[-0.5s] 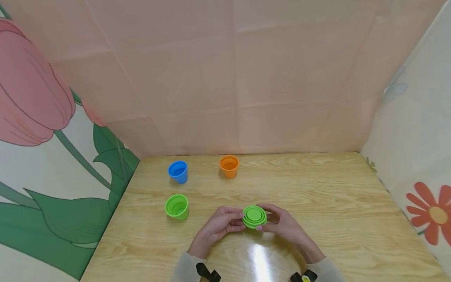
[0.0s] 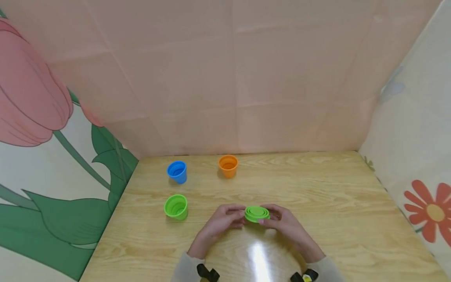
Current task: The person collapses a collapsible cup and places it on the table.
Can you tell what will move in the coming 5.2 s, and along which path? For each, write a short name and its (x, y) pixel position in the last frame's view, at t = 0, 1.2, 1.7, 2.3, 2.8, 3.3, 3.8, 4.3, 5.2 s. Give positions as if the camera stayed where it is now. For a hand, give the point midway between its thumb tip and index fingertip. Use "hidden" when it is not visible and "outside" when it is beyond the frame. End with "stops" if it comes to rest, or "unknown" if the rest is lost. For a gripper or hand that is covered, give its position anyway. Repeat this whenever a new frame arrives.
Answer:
green collapsible cup: (257, 214) (257, 212) (255, 211) (257, 210) (259, 204) (270, 193) (286, 180) (290, 172) (292, 171)
left hand: (254, 212) (258, 211) (257, 208) (258, 208) (259, 201) (271, 190) (287, 178) (291, 171) (294, 169)
right hand: (267, 213) (272, 212) (274, 211) (275, 210) (279, 204) (288, 193) (304, 180) (309, 172) (311, 169)

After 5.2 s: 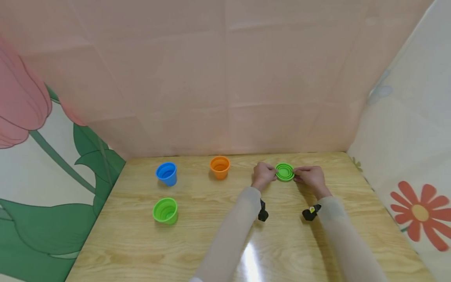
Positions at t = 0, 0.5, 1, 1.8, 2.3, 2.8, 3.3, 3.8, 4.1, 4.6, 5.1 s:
green collapsible cup: (166, 211) (166, 211) (166, 211) (166, 211) (166, 210) (166, 210) (166, 210) (168, 210) (176, 208) (194, 204) (218, 205)
left hand: (286, 170) (281, 168) (241, 182) (165, 208) (167, 212) (169, 213) (170, 213) (173, 213) (181, 211) (199, 207) (223, 205)
right hand: (303, 170) (305, 169) (276, 175) (199, 201) (183, 211) (179, 213) (178, 212) (180, 212) (188, 210) (206, 206) (230, 206)

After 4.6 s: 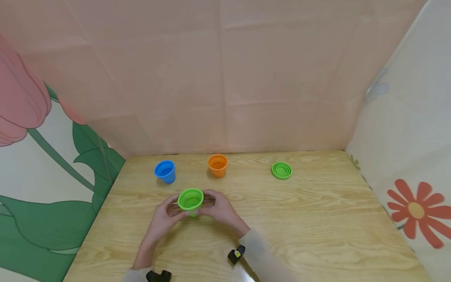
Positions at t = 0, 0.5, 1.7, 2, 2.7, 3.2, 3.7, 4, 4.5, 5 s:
green collapsible cup: (191, 201) (215, 203) (245, 201) (245, 201) (241, 207) (240, 212) (242, 214) stops
left hand: (196, 205) (219, 203) (248, 202) (248, 201) (246, 204) (244, 204) (244, 206) (240, 202) (246, 206) (246, 208)
right hand: (203, 204) (227, 204) (257, 204) (257, 205) (257, 205) (256, 205) (258, 208) stops

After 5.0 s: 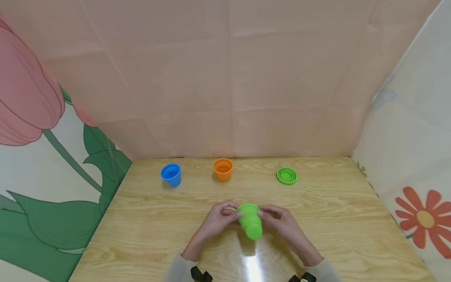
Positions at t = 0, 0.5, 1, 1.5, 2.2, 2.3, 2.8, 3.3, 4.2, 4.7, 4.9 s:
green collapsible cup: (250, 220) (249, 219) (247, 221) (246, 221) (247, 218) (247, 218) (247, 219) (248, 218) (247, 219) (245, 216) (244, 213)

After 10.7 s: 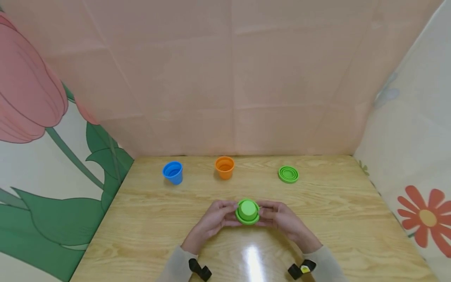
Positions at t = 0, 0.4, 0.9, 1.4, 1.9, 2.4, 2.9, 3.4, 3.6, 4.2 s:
green collapsible cup: (247, 211) (247, 214) (248, 216) stops
left hand: (249, 206) (250, 208) (251, 210) (252, 211) (254, 212) (253, 215) (251, 212) (251, 211) (252, 211) (254, 214)
right hand: (265, 209) (264, 211) (261, 212) (262, 215) stops

